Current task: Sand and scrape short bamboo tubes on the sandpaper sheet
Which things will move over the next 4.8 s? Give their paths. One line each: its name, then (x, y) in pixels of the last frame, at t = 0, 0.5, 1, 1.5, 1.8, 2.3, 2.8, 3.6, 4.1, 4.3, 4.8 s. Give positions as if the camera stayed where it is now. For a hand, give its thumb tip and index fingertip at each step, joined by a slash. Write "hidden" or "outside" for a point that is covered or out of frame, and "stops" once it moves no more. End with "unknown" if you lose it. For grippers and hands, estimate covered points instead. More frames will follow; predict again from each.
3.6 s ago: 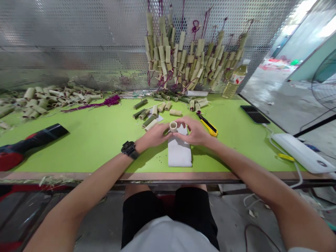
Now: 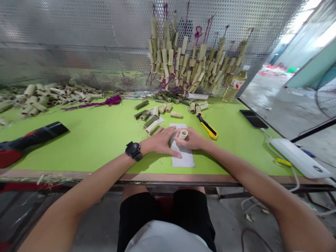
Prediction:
pale bamboo tube: (183, 135) (187, 130) (184, 126) (184, 133) (183, 128) (185, 121) (182, 126) (181, 124) (182, 124) (183, 123) (186, 119)
right hand: (174, 137)/(179, 139) (177, 133)/(183, 136) (176, 130)/(182, 133) (175, 135)/(181, 137) (173, 134)/(178, 136) (179, 124)/(180, 120) (175, 133)/(180, 124) (176, 131)/(176, 120) (177, 125)/(177, 117) (178, 124)/(180, 116) (184, 114)/(186, 117)

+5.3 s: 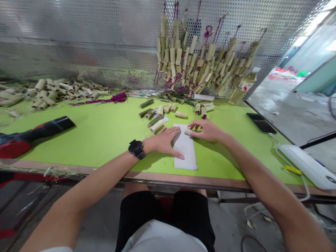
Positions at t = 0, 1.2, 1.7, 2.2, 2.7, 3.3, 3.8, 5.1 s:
pale bamboo tube: (190, 132) (189, 128) (187, 126) (189, 127) (195, 119) (194, 116) stops
right hand: (187, 135)/(187, 131) (187, 125)/(186, 121) (184, 124)/(187, 120) (187, 125)/(184, 118) (195, 114)/(200, 114) (197, 114)/(201, 111) (185, 132)/(185, 135) (188, 130)/(184, 118)

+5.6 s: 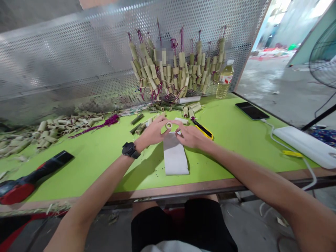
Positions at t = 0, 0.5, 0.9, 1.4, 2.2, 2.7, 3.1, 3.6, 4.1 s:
tan bamboo tube: (169, 125) (166, 126) (171, 131) (173, 131) (180, 128) (181, 121) stops
green bamboo tube: (144, 135) (144, 135) (144, 135) (144, 135) (144, 135) (147, 131) (144, 124) (168, 133) (162, 134)
left hand: (170, 128)/(172, 125) (169, 131)/(169, 129) (172, 135)/(174, 131) (170, 136)/(169, 133) (182, 152)/(175, 136) (149, 135)/(145, 138) (147, 127)/(145, 128) (168, 137)/(170, 134) (164, 133)/(167, 130)
right hand: (176, 135)/(169, 120) (175, 135)/(166, 124) (173, 133)/(169, 127) (177, 132)/(175, 130) (179, 127)/(180, 124) (174, 139)/(174, 140) (172, 140)/(173, 139) (175, 140)/(175, 139) (193, 124)/(200, 121)

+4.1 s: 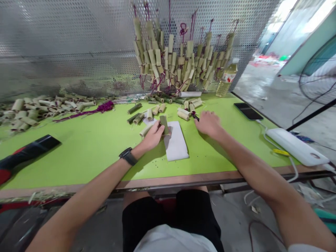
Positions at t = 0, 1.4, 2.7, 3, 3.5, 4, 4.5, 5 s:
yellow and black utility knife: (200, 121) (178, 127) (180, 126) (180, 126) (180, 125) (185, 119) (182, 124) (180, 121)
left hand: (164, 125)/(167, 123) (172, 128)/(169, 130) (172, 128)/(169, 131) (169, 129)/(170, 134) (168, 127)/(169, 133) (172, 130)/(169, 131) (170, 128)/(167, 129) (172, 131)/(168, 127)
right hand: (194, 119)/(200, 116) (179, 119)/(184, 132) (180, 120)/(185, 132) (181, 119)/(186, 132) (182, 118)/(185, 131) (186, 110)/(190, 125) (182, 116)/(190, 128) (181, 117)/(185, 126)

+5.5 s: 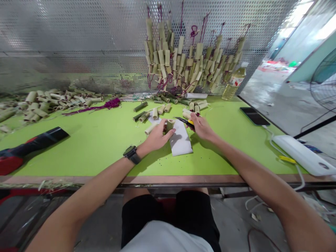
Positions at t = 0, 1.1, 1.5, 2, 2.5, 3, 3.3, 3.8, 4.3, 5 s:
green bamboo tube: (170, 126) (176, 129) (179, 131) (183, 132) (182, 133) (182, 132) (183, 135) (184, 131) (180, 136) (178, 140)
white sandpaper sheet: (180, 139) (180, 139) (180, 139) (175, 139) (175, 140) (176, 142) (176, 142) (176, 142) (174, 145) (172, 149)
yellow and black utility knife: (191, 125) (203, 125) stops
left hand: (176, 130)/(172, 124) (180, 129)/(180, 123) (181, 130)/(179, 123) (183, 148)/(176, 134) (182, 150)/(176, 131) (183, 154)/(177, 132) (183, 154)/(177, 132) (183, 153)/(175, 128) (181, 156)/(178, 131) (175, 162)/(181, 133)
right hand: (190, 111)/(187, 129) (178, 118)/(177, 133) (177, 117)/(179, 134) (180, 125)/(185, 133) (179, 126)/(183, 131) (179, 125)/(183, 128) (179, 129)/(183, 132) (180, 126)/(184, 131) (177, 129)/(181, 134) (174, 136)/(176, 139)

